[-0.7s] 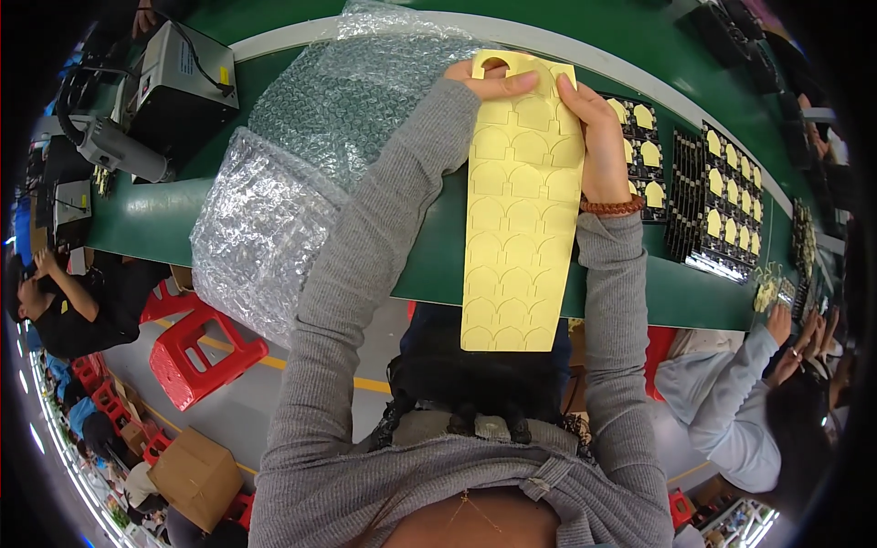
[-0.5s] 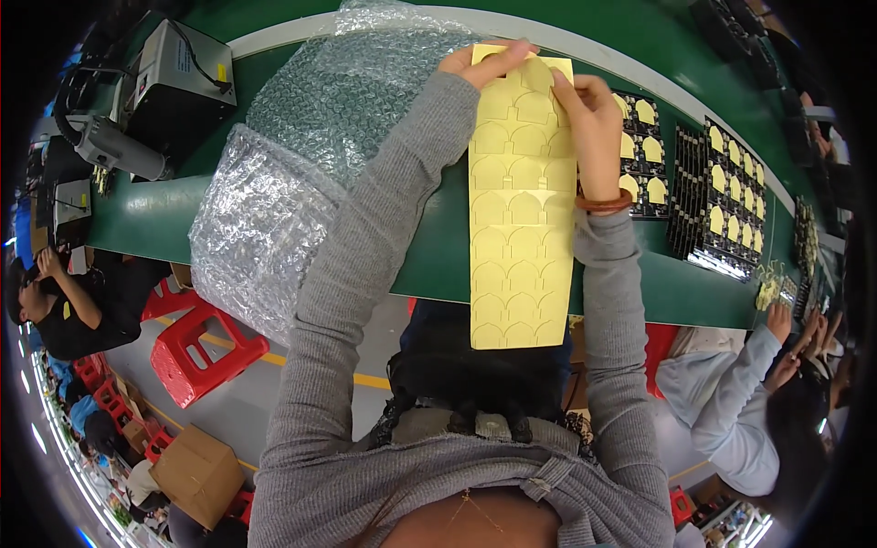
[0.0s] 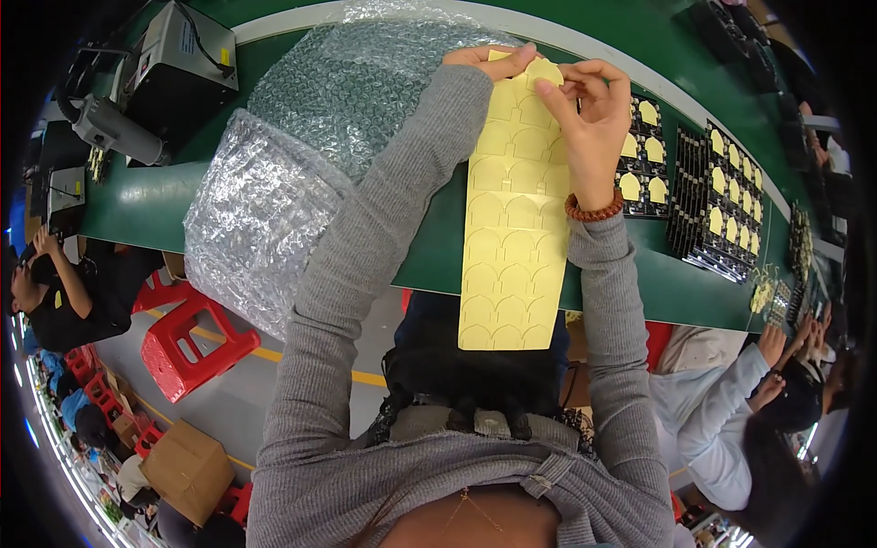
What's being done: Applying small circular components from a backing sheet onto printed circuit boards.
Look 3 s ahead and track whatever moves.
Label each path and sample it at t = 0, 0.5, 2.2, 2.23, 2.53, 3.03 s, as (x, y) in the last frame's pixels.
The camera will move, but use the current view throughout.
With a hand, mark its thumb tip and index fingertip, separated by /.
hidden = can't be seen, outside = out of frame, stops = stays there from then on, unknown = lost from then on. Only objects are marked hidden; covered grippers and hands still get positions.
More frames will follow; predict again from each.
yellow sticker backing sheet: (517, 200) (499, 209) (471, 187) stops
yellow dome-shaped sticker: (544, 73) (543, 78) (560, 131) stops
left hand: (534, 54)/(534, 64) (533, 59)/(524, 63) (556, 98)/(543, 91) (557, 99)/(543, 92) (557, 100)/(544, 93) (463, 44)/(433, 22)
right hand: (542, 82)/(576, 64) (536, 87)/(574, 70) (557, 135)/(574, 115) (557, 135)/(574, 115) (559, 137)/(570, 125) (572, 115)/(574, 106)

